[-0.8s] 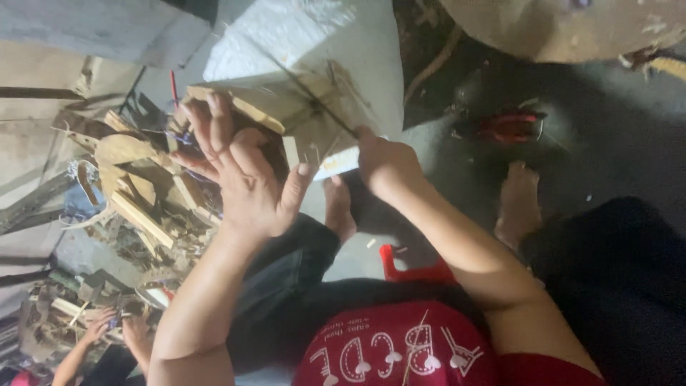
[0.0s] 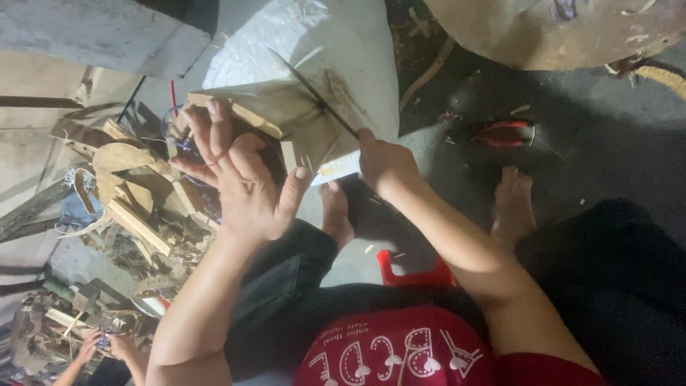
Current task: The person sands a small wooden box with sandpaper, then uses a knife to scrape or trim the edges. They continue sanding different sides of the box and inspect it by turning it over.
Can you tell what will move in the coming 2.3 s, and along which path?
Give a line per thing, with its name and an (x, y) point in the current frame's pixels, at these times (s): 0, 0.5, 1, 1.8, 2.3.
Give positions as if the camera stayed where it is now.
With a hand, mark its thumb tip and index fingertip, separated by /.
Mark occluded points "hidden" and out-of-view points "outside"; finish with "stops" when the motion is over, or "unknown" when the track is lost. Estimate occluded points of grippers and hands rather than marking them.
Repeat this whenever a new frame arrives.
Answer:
long dark knife: (319, 100) (310, 103) (324, 107) (312, 101) (285, 106)
right hand: (366, 152)/(362, 142) (363, 154)/(356, 148) (345, 172)/(355, 159) (350, 160)/(351, 154) (341, 170)/(347, 152)

